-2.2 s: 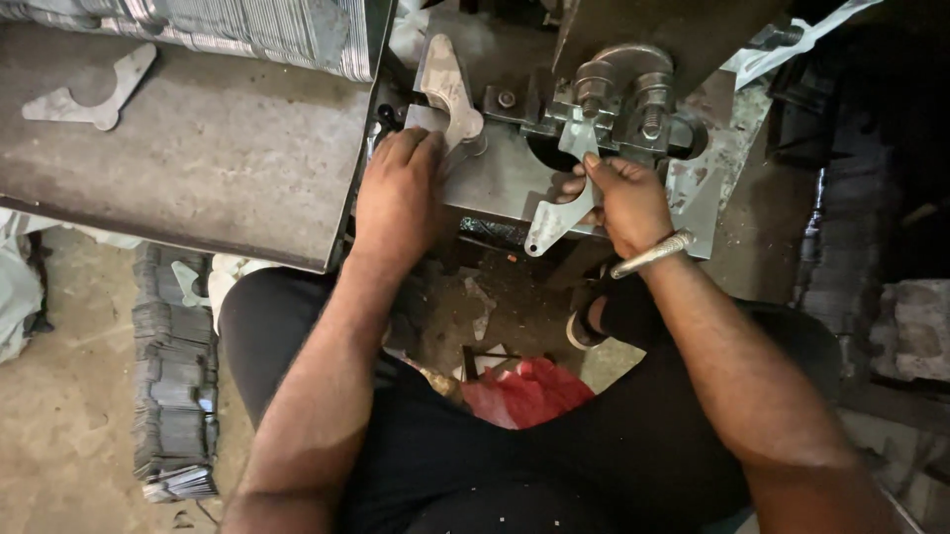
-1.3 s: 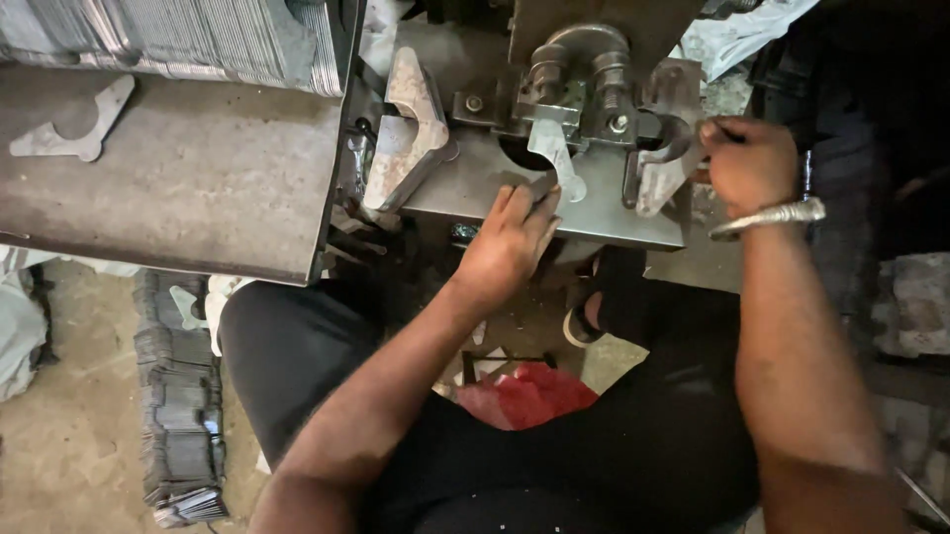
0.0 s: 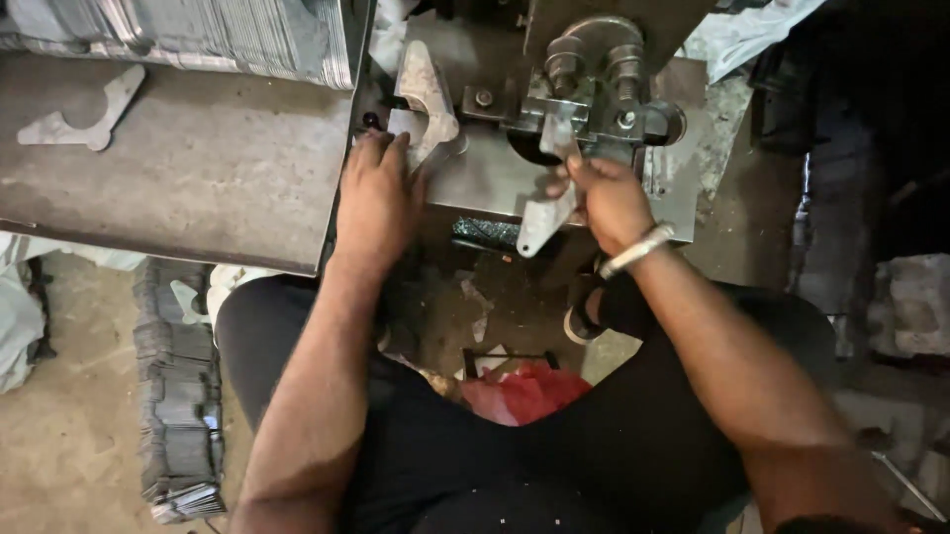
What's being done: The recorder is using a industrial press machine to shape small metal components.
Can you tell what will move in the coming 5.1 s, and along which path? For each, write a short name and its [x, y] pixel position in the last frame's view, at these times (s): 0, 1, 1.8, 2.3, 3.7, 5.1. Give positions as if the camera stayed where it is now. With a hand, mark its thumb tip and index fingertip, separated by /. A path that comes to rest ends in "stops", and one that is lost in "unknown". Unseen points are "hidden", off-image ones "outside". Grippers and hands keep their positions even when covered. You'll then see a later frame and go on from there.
flat notched metal plate: [564, 188] [612, 205] [680, 126] [680, 126] [680, 126] hidden
flat notched metal plate: [438, 114] [559, 175] [568, 166] [573, 170] [561, 182] [679, 145]
flat notched metal plate: hidden [432, 121] [432, 121] [432, 121] [492, 146] [573, 158]
left hand: [425, 172]/[404, 135] [533, 223]/[541, 191] [552, 229]/[563, 194] [558, 228]/[564, 191] [487, 205]/[485, 160] [568, 227]/[572, 196]
right hand: [572, 164]/[557, 181] [631, 180]/[623, 175] [660, 147]/[710, 121] [614, 195]/[657, 137] [566, 150]/[554, 164] [591, 209]/[579, 168]

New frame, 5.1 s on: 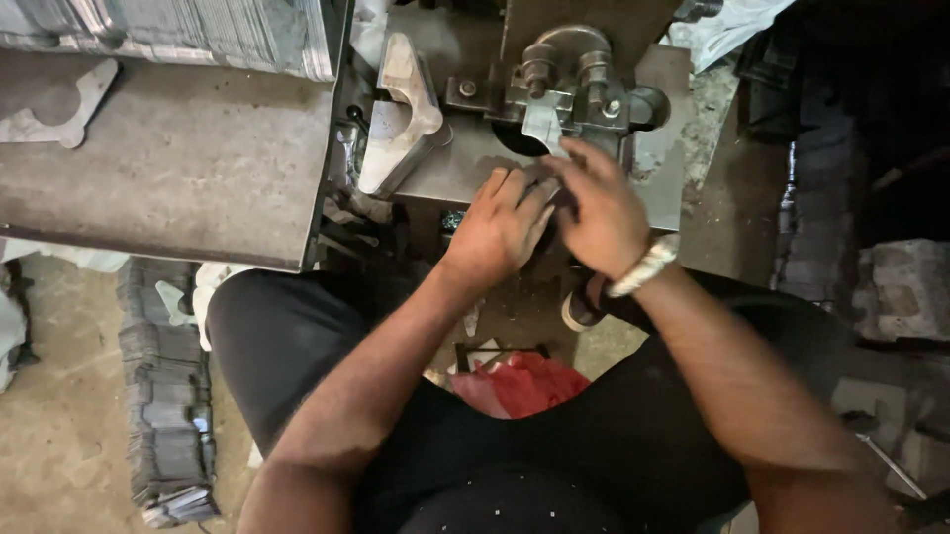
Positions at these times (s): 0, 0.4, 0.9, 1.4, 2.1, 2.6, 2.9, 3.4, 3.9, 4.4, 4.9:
flat notched metal plate: [552, 145] [543, 189] [546, 174] [534, 164] [665, 127] [660, 134] [660, 134] [660, 134] [660, 134] hidden hidden
flat notched metal plate: [422, 114] [422, 114] [422, 114] [499, 160] [552, 156] [554, 159] [529, 172] [541, 173] [546, 174] [660, 159] [656, 124]
flat notched metal plate: hidden hidden hidden [411, 111] [411, 111] [411, 111] [411, 111] [411, 111] [469, 135] [549, 148] [554, 148]
left hand: [549, 215]/[552, 184] [467, 176]/[455, 134] [398, 165]/[386, 127] [493, 211]/[504, 174] [539, 215]/[542, 173] [542, 215]/[544, 179] [527, 217]/[518, 175] [401, 159]/[384, 124] [452, 181]/[454, 147] [546, 205]/[550, 169] [544, 208]/[548, 169]
right hand: [571, 196]/[558, 155] [547, 206]/[543, 201] [548, 140]/[538, 156] [548, 145]/[545, 158] [678, 92]/[686, 87] [591, 183]/[583, 146] [549, 215]/[534, 182] [547, 138]/[539, 153] [552, 142]/[545, 156] [677, 144]/[672, 146] [704, 100]/[708, 77]

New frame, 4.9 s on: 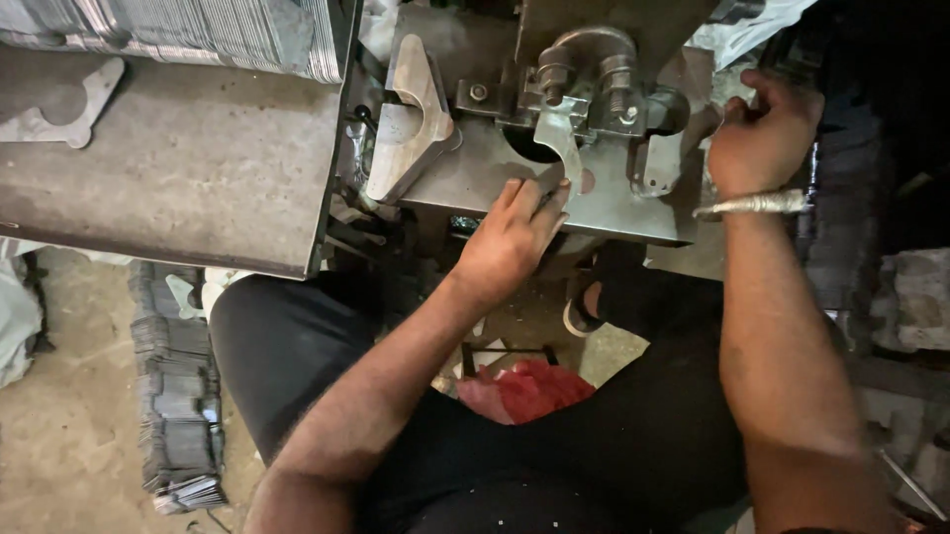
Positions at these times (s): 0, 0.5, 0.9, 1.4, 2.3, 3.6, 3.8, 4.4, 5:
flat notched metal plate: [570, 163] [551, 154] [557, 199] [553, 186] [697, 137] [681, 135] [681, 135] [681, 135] hidden
flat notched metal plate: [432, 116] [432, 116] [432, 116] [432, 116] [566, 161] [560, 188] [560, 172] [557, 173] [695, 131]
flat notched metal plate: hidden hidden hidden hidden [426, 113] [426, 113] [426, 113] [520, 157] [566, 157]
left hand: [558, 224]/[563, 185] [553, 233]/[552, 201] [417, 168]/[397, 131] [412, 168]/[407, 136] [559, 221]/[560, 186] [412, 168]/[389, 126] [414, 174]/[406, 131] [495, 212]/[507, 173] [556, 218]/[557, 177]
right hand: [731, 111]/[736, 88] [564, 224]/[554, 172] [562, 180]/[545, 190] [564, 154]/[552, 169] [725, 106]/[726, 106] [573, 163]/[557, 177] [567, 149]/[554, 163] [576, 161]/[566, 166] [719, 90]/[717, 86]

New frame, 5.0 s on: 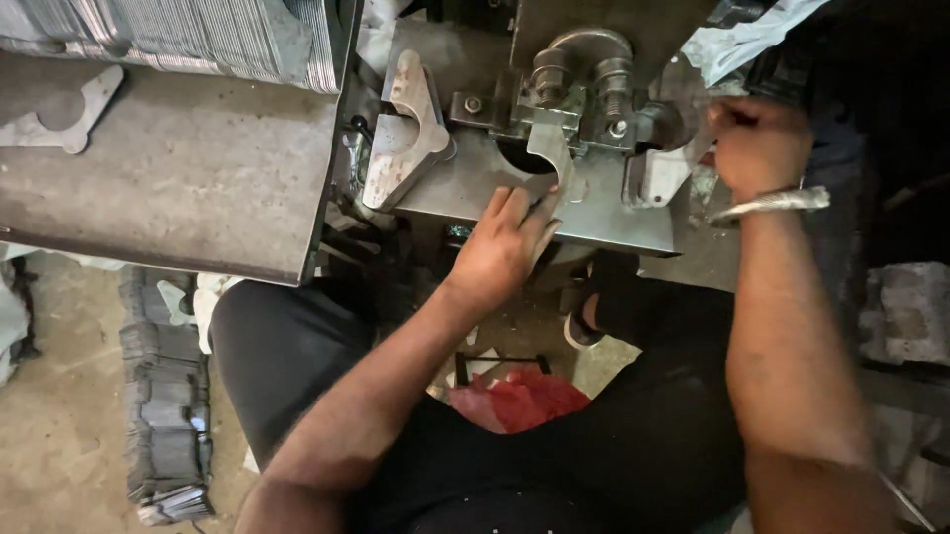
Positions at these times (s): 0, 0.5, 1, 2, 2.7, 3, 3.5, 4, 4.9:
flat notched metal plate: [564, 171] [561, 177] [539, 220] [547, 193] [682, 149] [676, 156] [676, 156] [676, 156] hidden
flat notched metal plate: [427, 129] [427, 129] [427, 129] [513, 175] [559, 171] [559, 171] [546, 198] [557, 192] [678, 184]
flat notched metal plate: hidden hidden hidden [426, 129] [426, 129] [426, 129] [426, 129] [426, 129] [563, 172]
left hand: [553, 230]/[554, 190] [550, 232]/[555, 193] [497, 213]/[488, 174] [487, 223]/[493, 191] [544, 234]/[549, 197] [549, 233]/[552, 195] [550, 246]/[544, 197] [420, 187]/[409, 144] [553, 231]/[554, 197]
right hand: [712, 110]/[711, 106] [687, 130]/[705, 112] [559, 244]/[550, 232] [563, 172]/[556, 174] [702, 107]/[707, 101] [695, 131]/[705, 117] [566, 239]/[554, 206] [564, 163]/[553, 176] [701, 179]/[696, 174]

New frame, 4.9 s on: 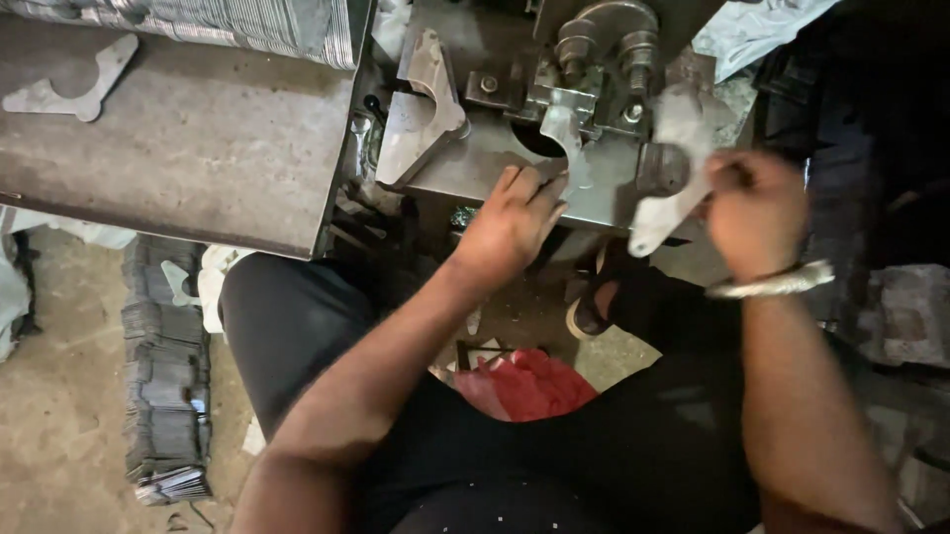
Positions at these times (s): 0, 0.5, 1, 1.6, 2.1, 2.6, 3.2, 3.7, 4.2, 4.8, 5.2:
flat notched metal plate: [687, 171] [699, 136] hidden hidden hidden hidden hidden hidden hidden hidden hidden
flat notched metal plate: [573, 154] [575, 153] [608, 180] [628, 181] [610, 219] [664, 220] [717, 159] stops
flat notched metal plate: [445, 108] [445, 108] [445, 108] [445, 108] [445, 108] [597, 189] [597, 181] [586, 169] [582, 215] [585, 210] [577, 201]
left hand: [561, 214]/[563, 180] [562, 233]/[578, 208] [606, 213]/[610, 178] [478, 177]/[476, 140] [454, 191]/[464, 169] [568, 239]/[580, 204] [580, 247]/[591, 205] [575, 245]/[578, 214] [448, 177]/[438, 143] [429, 179]/[430, 145] [427, 179]/[430, 146]
right hand: [710, 165]/[705, 161] [694, 96]/[694, 92] [601, 190]/[605, 158] [643, 157]/[634, 170] [625, 185]/[618, 193] [684, 197]/[679, 196] [739, 120]/[751, 113] [595, 237]/[583, 190] [586, 181]/[572, 193] [595, 187]/[579, 201] [588, 165]/[575, 178]

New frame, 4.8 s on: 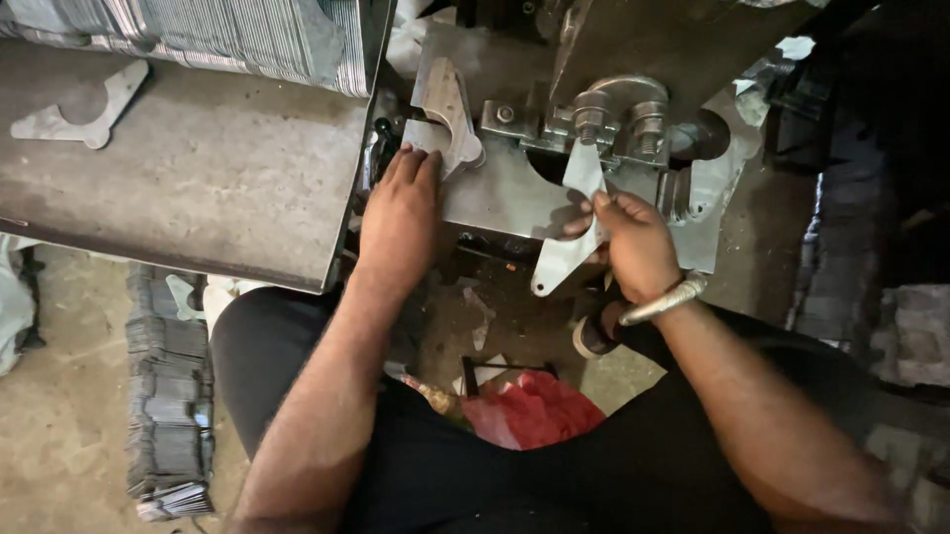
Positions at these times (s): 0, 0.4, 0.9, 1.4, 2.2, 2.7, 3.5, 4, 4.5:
flat notched metal plate: [588, 223] [580, 212] [579, 213] [717, 209] [728, 169] [728, 169] [728, 169] hidden hidden
flat notched metal plate: [460, 133] [460, 133] [469, 135] [593, 186] [601, 197] [580, 232] [583, 205] [748, 192] [728, 166]
flat notched metal plate: hidden hidden hidden [463, 139] [463, 139] [463, 139] [543, 179] [597, 189] [597, 188]
left hand: [431, 189]/[433, 154] [429, 189]/[433, 155] [469, 194]/[472, 161] [568, 250]/[579, 216] [568, 259]/[590, 214] [478, 192]/[461, 146] [519, 231]/[527, 196] [578, 248]/[583, 209] [576, 252]/[584, 206]
right hand: [598, 199]/[581, 213] [591, 176]/[578, 189] [595, 177]/[579, 188] [732, 192]/[731, 193] [652, 212]/[641, 177] [588, 209]/[575, 213] [592, 171]/[583, 182] [764, 170]/[766, 168] [765, 139]/[789, 131]

